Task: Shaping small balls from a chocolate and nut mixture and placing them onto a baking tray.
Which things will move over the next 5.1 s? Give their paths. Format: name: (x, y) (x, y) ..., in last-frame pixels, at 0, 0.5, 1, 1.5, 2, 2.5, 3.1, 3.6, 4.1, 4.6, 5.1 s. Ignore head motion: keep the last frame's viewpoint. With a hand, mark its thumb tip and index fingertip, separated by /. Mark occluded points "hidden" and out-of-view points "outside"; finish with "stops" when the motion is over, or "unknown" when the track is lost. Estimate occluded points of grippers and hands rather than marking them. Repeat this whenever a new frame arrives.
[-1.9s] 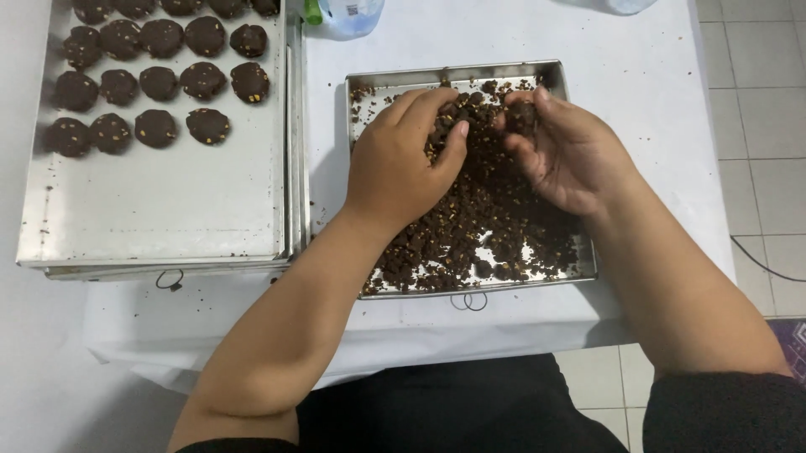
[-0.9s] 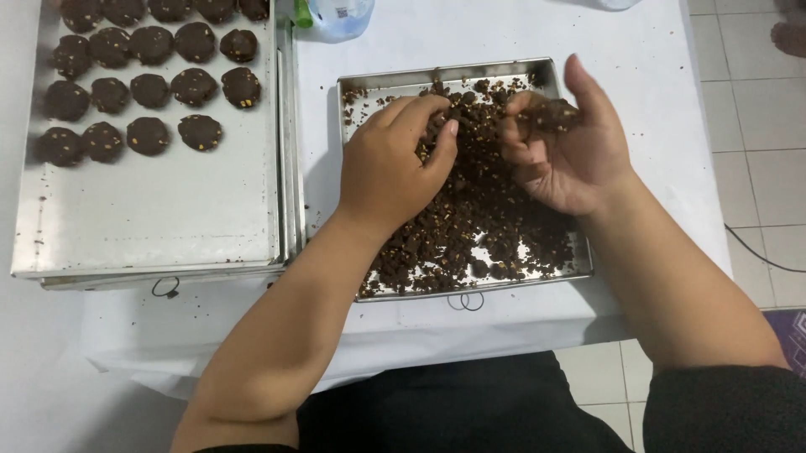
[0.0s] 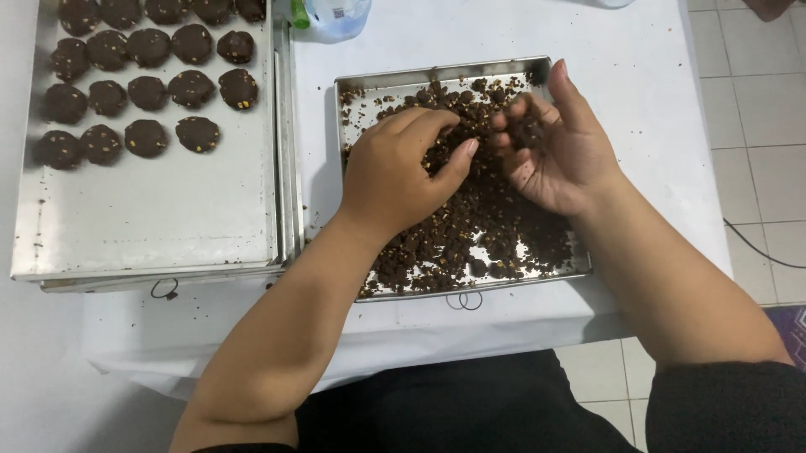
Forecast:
chocolate nut dough ball: (525, 131) (503, 114) (527, 113) (552, 113) (552, 129) (530, 114) (526, 98) (511, 108) (526, 133) (524, 128) (536, 109)
right hand: (568, 68)/(529, 120) (559, 70)/(529, 114) (587, 60)/(580, 131) (590, 60)/(535, 102) (570, 64)/(536, 88) (566, 65)/(526, 87) (555, 85)/(512, 74) (529, 107)/(511, 77) (536, 88)/(518, 107) (547, 84)/(525, 113) (584, 63)/(588, 139)

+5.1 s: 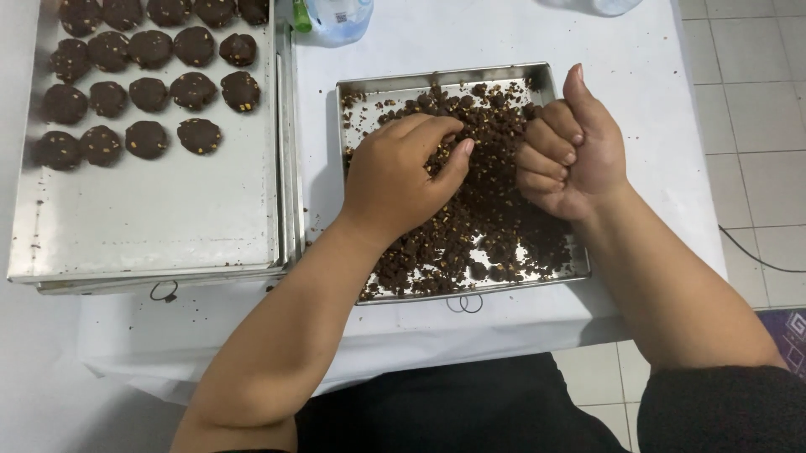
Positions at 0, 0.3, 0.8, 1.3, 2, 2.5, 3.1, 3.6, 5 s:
chocolate nut dough ball: (535, 113) (542, 101) (540, 98) (539, 95) (509, 102) (523, 110) (540, 121) (539, 136) (523, 118)
left hand: (467, 144)/(455, 124) (468, 144)/(456, 122) (470, 146)/(460, 127) (467, 142)/(457, 124) (467, 143)/(457, 125) (464, 142)/(454, 124) (467, 143)/(457, 125) (467, 142)/(457, 124) (451, 148)/(455, 144)
right hand: (583, 68)/(587, 142) (571, 71)/(525, 91) (566, 75)/(547, 109) (572, 70)/(521, 90) (546, 94)/(506, 100) (585, 68)/(571, 134) (557, 69)/(529, 101) (567, 83)/(529, 114) (544, 100)/(522, 101)

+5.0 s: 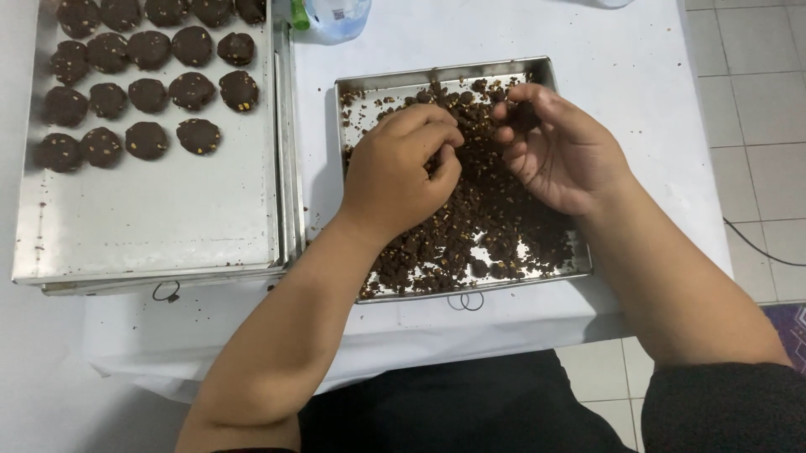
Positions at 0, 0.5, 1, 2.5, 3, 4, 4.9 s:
chocolate nut dough ball: (521, 117) (520, 128) (543, 129) (542, 114) hidden hidden (521, 139)
left hand: (448, 148)/(453, 144) (464, 146)/(454, 137) stops
right hand: (542, 98)/(520, 99) (520, 109)/(506, 101) (581, 76)/(547, 109) (577, 57)/(519, 104) (581, 67)/(572, 130) (574, 60)/(571, 137) (576, 73)/(547, 124)

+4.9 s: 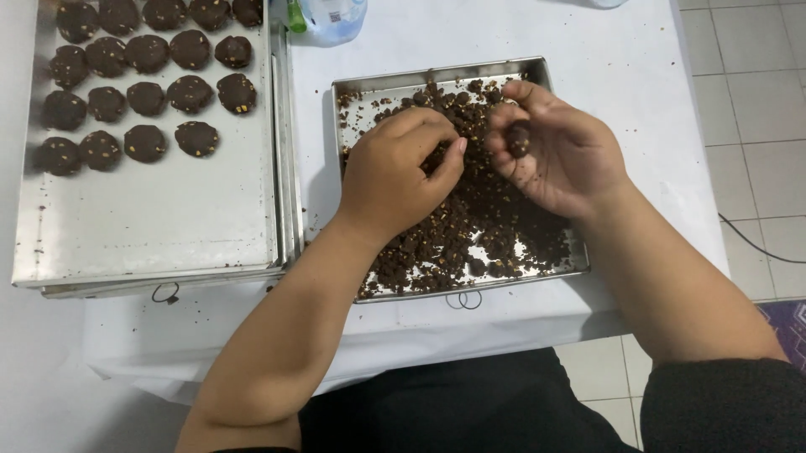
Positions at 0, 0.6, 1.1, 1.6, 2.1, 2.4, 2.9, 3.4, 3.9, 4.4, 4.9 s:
chocolate nut dough ball: (518, 138) (524, 127) (530, 117) (537, 113) (543, 109) (545, 109) (549, 109) (544, 119) (539, 128) (500, 127) (503, 127)
right hand: (571, 73)/(543, 123) (595, 59)/(558, 110) (559, 71)/(516, 87) (563, 69)/(536, 105) (563, 67)/(539, 90) (592, 63)/(566, 133) (580, 64)/(530, 102) (567, 66)/(555, 118) (560, 74)/(531, 103) (507, 114)/(493, 104) (515, 113)/(487, 100)

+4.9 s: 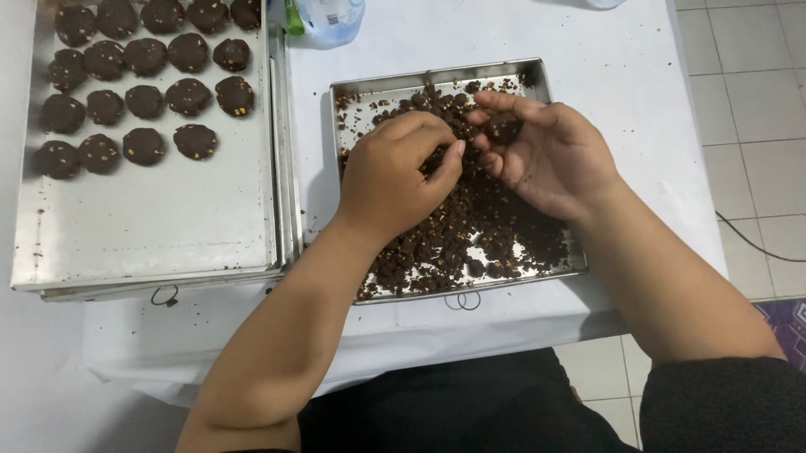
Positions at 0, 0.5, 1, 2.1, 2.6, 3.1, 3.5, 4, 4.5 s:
chocolate nut dough ball: (502, 128) (510, 125) (489, 136) (467, 157) (468, 152) (464, 144) (459, 129) (506, 119) (493, 120)
left hand: (459, 149)/(451, 145) (462, 149)/(452, 145) (471, 163)/(456, 123) (481, 179)/(466, 145) (480, 171)/(465, 135) (477, 164)/(460, 126) (460, 154)/(439, 100) (465, 151)/(440, 89) (463, 149)/(443, 91)
right hand: (515, 114)/(486, 101) (538, 94)/(496, 98) (497, 130)/(483, 117) unknown

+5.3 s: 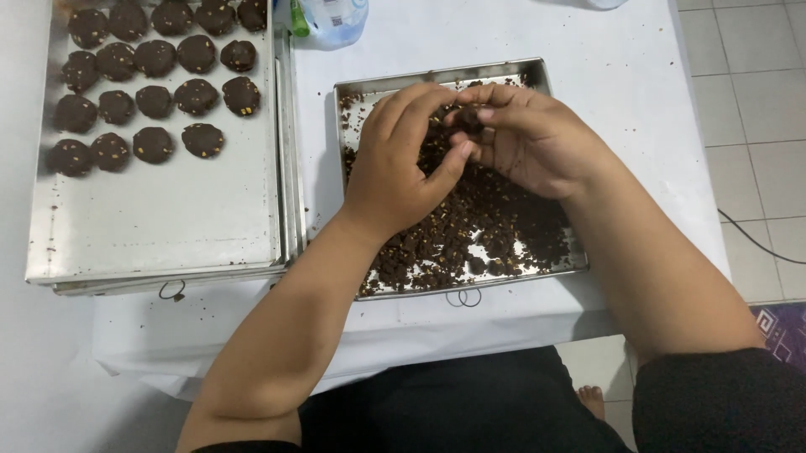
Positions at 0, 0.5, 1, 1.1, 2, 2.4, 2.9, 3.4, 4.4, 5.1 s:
chocolate nut dough ball: (470, 118) (500, 116) (530, 114) (531, 113) (534, 99) (535, 92) (472, 115) (425, 189) hidden (427, 190)
left hand: (466, 145)/(449, 94) (462, 142)/(443, 90) (457, 139)/(440, 88) (458, 139)/(440, 87) (458, 141)/(441, 92) (457, 142)/(441, 92) (425, 116)/(429, 76) (409, 104)/(476, 110) (435, 127)/(487, 111) (401, 120)/(482, 99)
right hand: (498, 80)/(479, 104) (538, 47)/(545, 110) (549, 43)/(523, 88) (547, 40)/(539, 95) (515, 58)/(529, 111) (555, 39)/(510, 86) (480, 127)/(467, 94) (435, 207)/(429, 167) (431, 197)/(506, 61) (432, 201)/(522, 52)

